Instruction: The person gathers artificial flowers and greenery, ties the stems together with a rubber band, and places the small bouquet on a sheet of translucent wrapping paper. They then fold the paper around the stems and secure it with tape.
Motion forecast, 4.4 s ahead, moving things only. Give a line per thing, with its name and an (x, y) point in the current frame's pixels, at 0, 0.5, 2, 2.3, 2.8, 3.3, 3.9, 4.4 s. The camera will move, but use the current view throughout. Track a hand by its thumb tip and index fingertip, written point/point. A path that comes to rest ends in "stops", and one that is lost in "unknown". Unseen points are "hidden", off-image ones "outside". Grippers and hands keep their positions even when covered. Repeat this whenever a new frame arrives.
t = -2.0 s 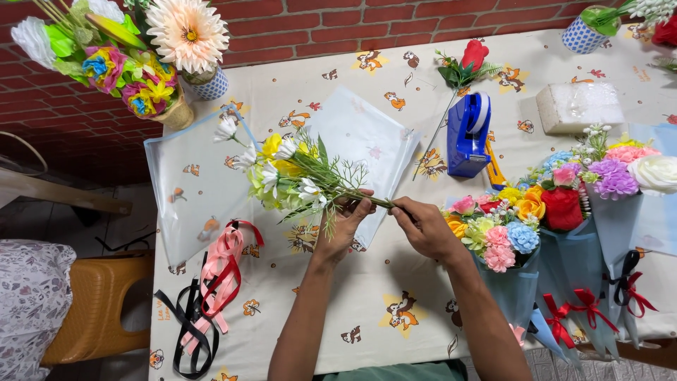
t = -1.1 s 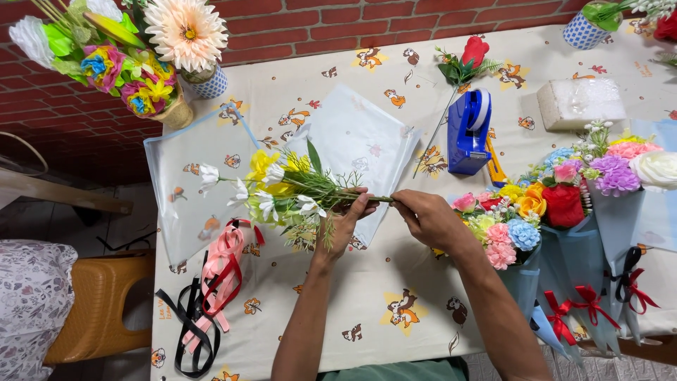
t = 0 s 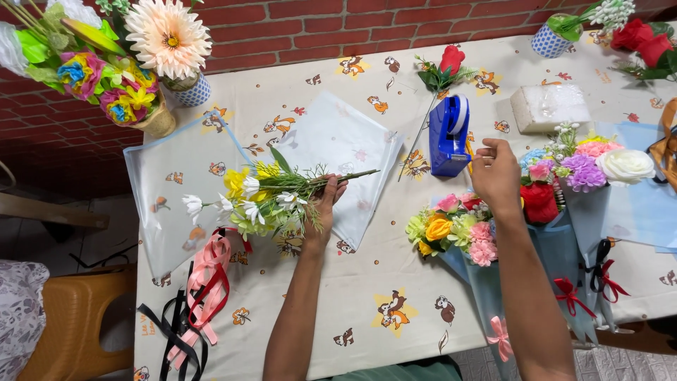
yellow and white artificial flower bunch: (273, 193) (273, 193) (276, 190) (276, 190) (285, 201) (291, 210) (302, 225) (307, 225)
left hand: (334, 178)/(335, 175) (336, 180)/(336, 176) (340, 178)/(341, 174) (340, 177)/(341, 175) (352, 183)/(353, 180) (369, 201)/(367, 181) (365, 207)/(366, 187) (367, 211)/(363, 183)
right hand: (479, 159)/(485, 143) (446, 145)/(455, 148) (449, 177)/(450, 178) (456, 170)/(457, 173) (383, 200)/(380, 196) (369, 191)/(365, 192) (371, 190)/(368, 198) (373, 193)/(373, 208)

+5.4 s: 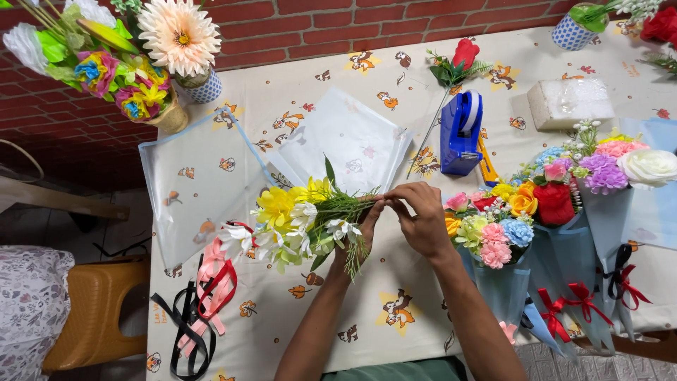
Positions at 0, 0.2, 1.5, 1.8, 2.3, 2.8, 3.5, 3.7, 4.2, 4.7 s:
yellow and white artificial flower bunch: (311, 218) (313, 217) (310, 213) (305, 212) (305, 205) (305, 205) (311, 197) (309, 197) (313, 193) (307, 191)
left hand: (380, 207)/(387, 189) (383, 209)/(388, 193) (387, 200)/(387, 193) (383, 204)/(386, 196) (389, 202)/(392, 192) (394, 204)/(392, 194) (391, 200)/(387, 195) (388, 199)/(383, 198) (383, 209)/(382, 209) (380, 212)/(379, 214)
right hand: (389, 199)/(384, 196) (391, 196)/(386, 195) (393, 203)/(392, 204) (385, 206)/(386, 203) (385, 202)/(385, 204) (387, 202)/(393, 201) (390, 201)/(392, 201) (388, 201)/(392, 201) (390, 207)/(388, 207) (381, 220)/(373, 217)

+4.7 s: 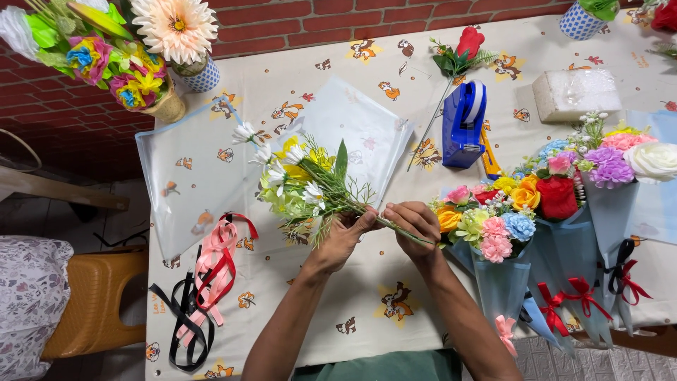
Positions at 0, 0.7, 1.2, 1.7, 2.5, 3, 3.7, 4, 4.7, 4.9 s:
yellow and white artificial flower bunch: (313, 184) (317, 180) (312, 171) (308, 180) (291, 182) (297, 170) (305, 159) (308, 156) (313, 148) (328, 137)
left hand: (388, 208)/(387, 210) (388, 217)/(383, 218) (385, 212)/(360, 200) (378, 204)/(370, 199) (371, 193)/(356, 187) (373, 194)/(357, 182) (378, 195)/(363, 190) (379, 192)/(373, 209) (375, 192)/(373, 191) (371, 189)/(370, 184)
right hand: (390, 216)/(381, 213) (390, 220)/(383, 223) (384, 218)/(382, 213) (379, 209)/(375, 205) (387, 204)/(388, 190) (371, 206)/(376, 199) (386, 210)/(383, 202) (384, 208)/(381, 203) stops

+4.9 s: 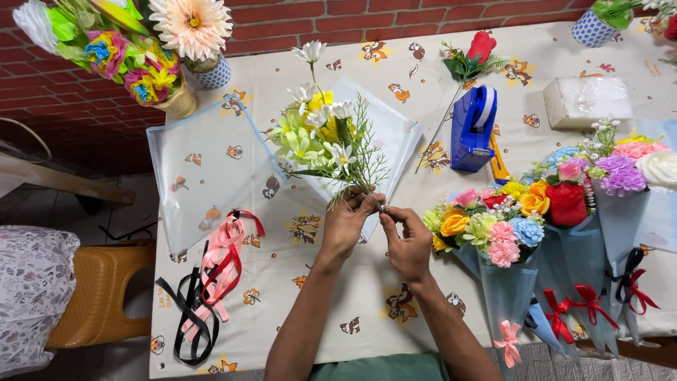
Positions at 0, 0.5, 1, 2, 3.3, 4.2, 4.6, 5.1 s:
yellow and white artificial flower bunch: (334, 142) (354, 129) (349, 134) (358, 137) (356, 136) (356, 137) (378, 124) (343, 109)
folded translucent wrapping paper: (368, 150) (368, 150) (368, 150) (368, 150) (368, 150) (368, 150) (327, 160) (341, 167)
left hand: (376, 194)/(374, 190) (376, 200)/(375, 190) (368, 205)/(376, 198) (373, 197)/(376, 195) (377, 207)/(381, 209) (380, 205)/(377, 198) (371, 217)/(359, 186) (383, 235)/(341, 188)
right hand: (384, 214)/(385, 208) (374, 219)/(378, 216) (360, 223)/(360, 220) (367, 223)/(364, 221) (369, 221)/(365, 223) (372, 220)/(367, 221) (381, 205)/(379, 205) (351, 174)/(350, 174)

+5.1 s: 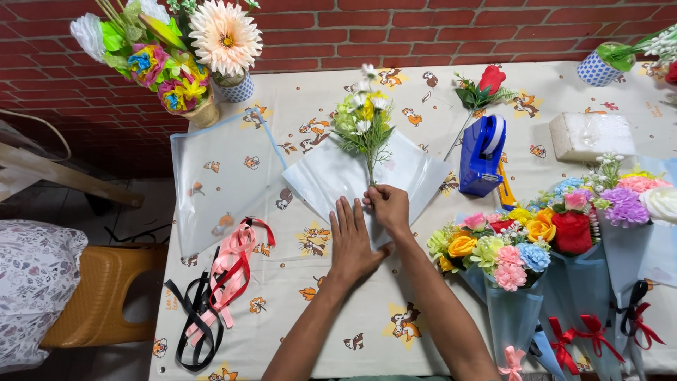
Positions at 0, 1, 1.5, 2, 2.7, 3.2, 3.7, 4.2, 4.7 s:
left hand: (395, 248)/(358, 200) (361, 186)/(353, 169) (369, 190)/(374, 177) (368, 192)/(373, 176) (372, 200)/(374, 177) (375, 205)/(375, 179) stops
right hand: (367, 188)/(366, 188) (372, 193)/(377, 188) (371, 193)/(376, 194) (371, 198)/(375, 191) (375, 202)/(373, 195) (405, 190)/(406, 191) (547, 163)/(538, 158) (493, 169)/(498, 171) (496, 187)/(499, 190)

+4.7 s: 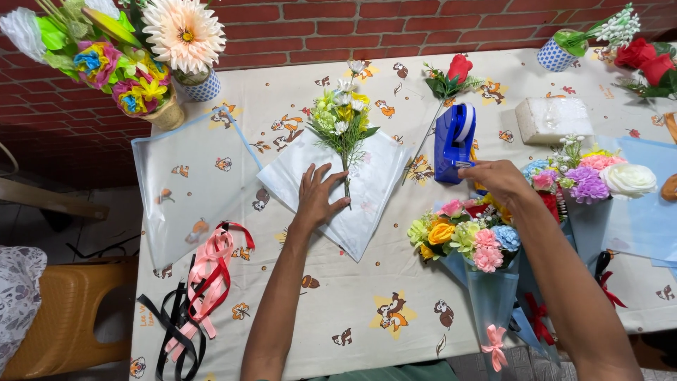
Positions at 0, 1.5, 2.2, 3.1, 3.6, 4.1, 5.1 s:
left hand: (349, 200)/(347, 174) (350, 205)/(344, 173) (349, 206)/(344, 173) (343, 198)/(343, 175) (336, 190)/(341, 175) stops
right hand: (462, 172)/(466, 174) (350, 193)/(349, 174) (344, 190)/(349, 176) (341, 192)/(352, 176) (338, 192)/(350, 176) (338, 193)/(350, 179) (345, 196)/(354, 178)

